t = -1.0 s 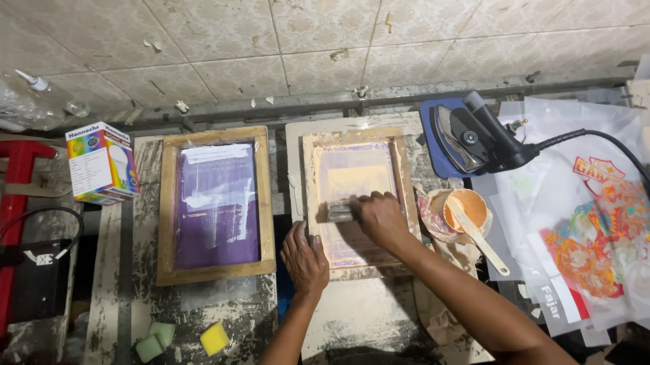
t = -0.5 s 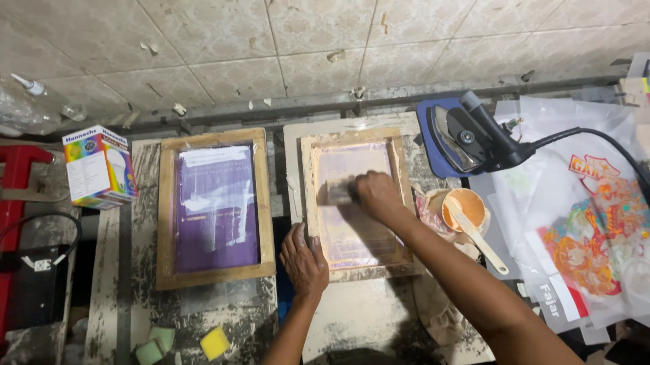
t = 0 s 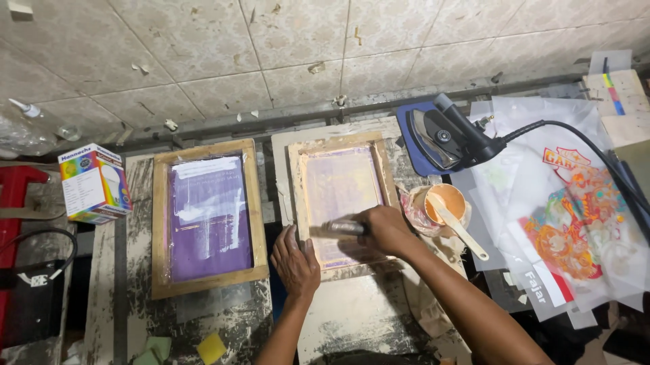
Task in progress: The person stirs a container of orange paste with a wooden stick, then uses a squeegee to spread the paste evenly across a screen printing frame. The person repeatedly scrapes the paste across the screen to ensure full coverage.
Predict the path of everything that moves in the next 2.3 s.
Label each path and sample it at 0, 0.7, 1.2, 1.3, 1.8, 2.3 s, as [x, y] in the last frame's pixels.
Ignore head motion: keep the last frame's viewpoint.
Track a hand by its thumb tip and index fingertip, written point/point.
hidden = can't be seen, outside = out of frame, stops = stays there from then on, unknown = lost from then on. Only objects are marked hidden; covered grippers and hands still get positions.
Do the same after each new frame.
dark squeegee with paste-coated blade: [341, 230] [354, 228] [335, 227] [335, 231] [341, 237] [340, 244]
flat wooden stirring stick: [457, 226] [457, 226] [452, 225] [450, 221] [446, 226] [425, 213]
left hand: [303, 239]/[294, 224] [332, 233]/[343, 230] [312, 221]/[299, 226] [313, 225]/[298, 228] [319, 225]/[301, 222] [320, 228]/[302, 222]
right hand: [362, 240]/[365, 235] [343, 271]/[347, 257] [454, 242]/[462, 221] [460, 239]/[458, 230] [473, 246]/[459, 237] [448, 228]/[438, 221]

